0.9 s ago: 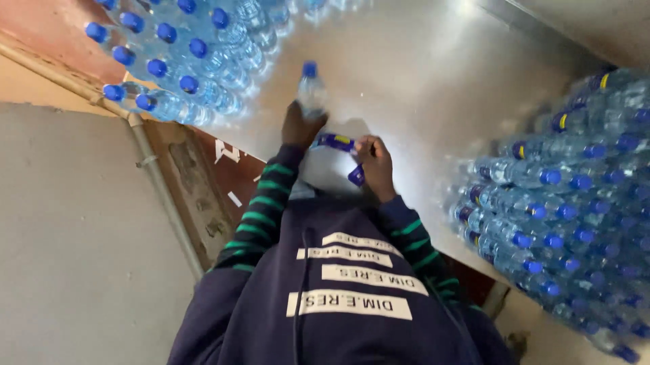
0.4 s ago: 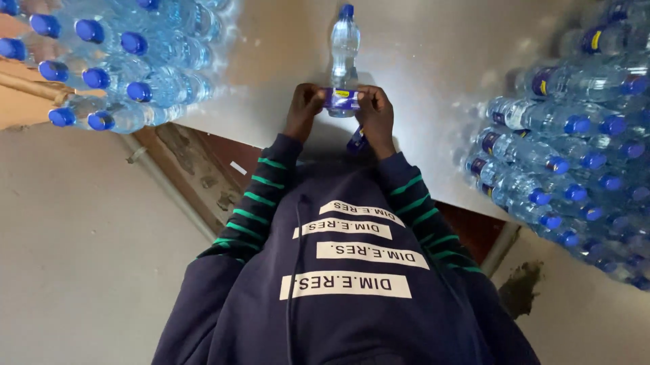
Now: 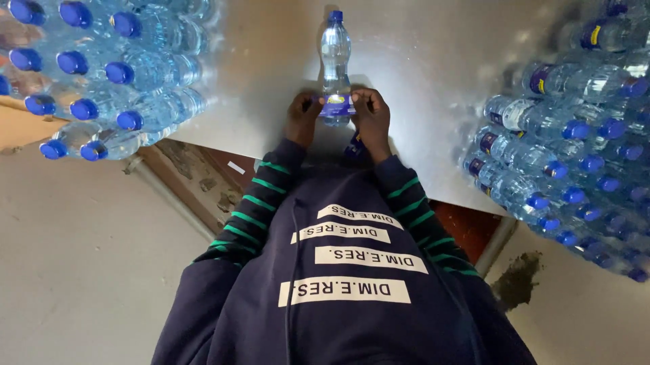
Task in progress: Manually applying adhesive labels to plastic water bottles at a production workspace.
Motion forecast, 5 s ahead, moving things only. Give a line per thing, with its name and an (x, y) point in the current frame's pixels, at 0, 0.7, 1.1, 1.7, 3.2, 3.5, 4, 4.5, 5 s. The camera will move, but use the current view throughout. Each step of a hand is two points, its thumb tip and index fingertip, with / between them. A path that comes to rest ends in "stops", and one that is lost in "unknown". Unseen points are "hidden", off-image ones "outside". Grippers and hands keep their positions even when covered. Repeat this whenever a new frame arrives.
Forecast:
clear water bottle with blue cap: (335, 67) (335, 63) (329, 57) (410, 24) (546, 86) stops
purple and yellow adhesive label: (336, 104) (335, 99) (332, 85) (399, 115) hidden (365, 124) (375, 140) (403, 118) (410, 131)
left hand: (325, 96)/(320, 102) (321, 90)/(319, 91) (313, 78)/(315, 81) (421, 105)/(441, 20) (478, 74)/(495, 24) (319, 71)/(314, 56) (375, 98)/(381, 98) (403, 111)/(397, 102) (413, 137)/(400, 114)
right hand: (354, 91)/(351, 90) (351, 87)/(349, 81) (345, 69)/(336, 74) (432, 65)/(412, 44) (380, 131)/(394, 112) (369, 113)/(375, 106) (392, 131)/(382, 129) (420, 126)/(415, 120) (423, 141)/(414, 141)

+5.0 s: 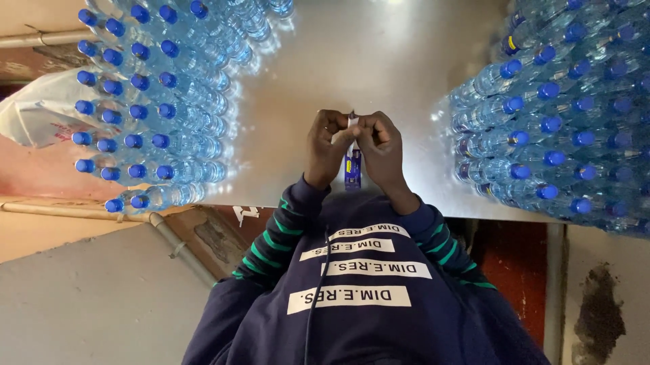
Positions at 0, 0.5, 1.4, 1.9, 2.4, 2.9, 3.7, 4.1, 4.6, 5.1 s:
clear water bottle with blue cap: (195, 172) (195, 172) (195, 172) (195, 172) (208, 169) (306, 131) (311, 127) (311, 127) (311, 131) (308, 137)
purple and yellow adhesive label: (352, 127) (365, 123) (231, 99) (295, 137) (332, 150) (328, 149) (318, 153) (315, 153) (314, 157) (313, 159)
white backing paper strip: (351, 124) (281, 123) (261, 172) (314, 193) stops
left hand: (358, 132)/(346, 122) (293, 115)/(283, 105) (237, 126)/(231, 121) (284, 162)/(255, 154) (224, 160)/(203, 176) (314, 130)/(301, 140) (310, 146)/(309, 154) (309, 146)/(307, 156) (303, 153)/(307, 158) (307, 159)/(308, 164)
right hand: (357, 125)/(357, 132) (380, 122)/(378, 125) (322, 158)/(322, 151) (309, 139)/(317, 132) (343, 141)/(344, 137) (339, 142)/(342, 139) (328, 141)/(327, 145) (324, 140)/(324, 145) (319, 144)/(322, 148) (317, 132)/(322, 141)

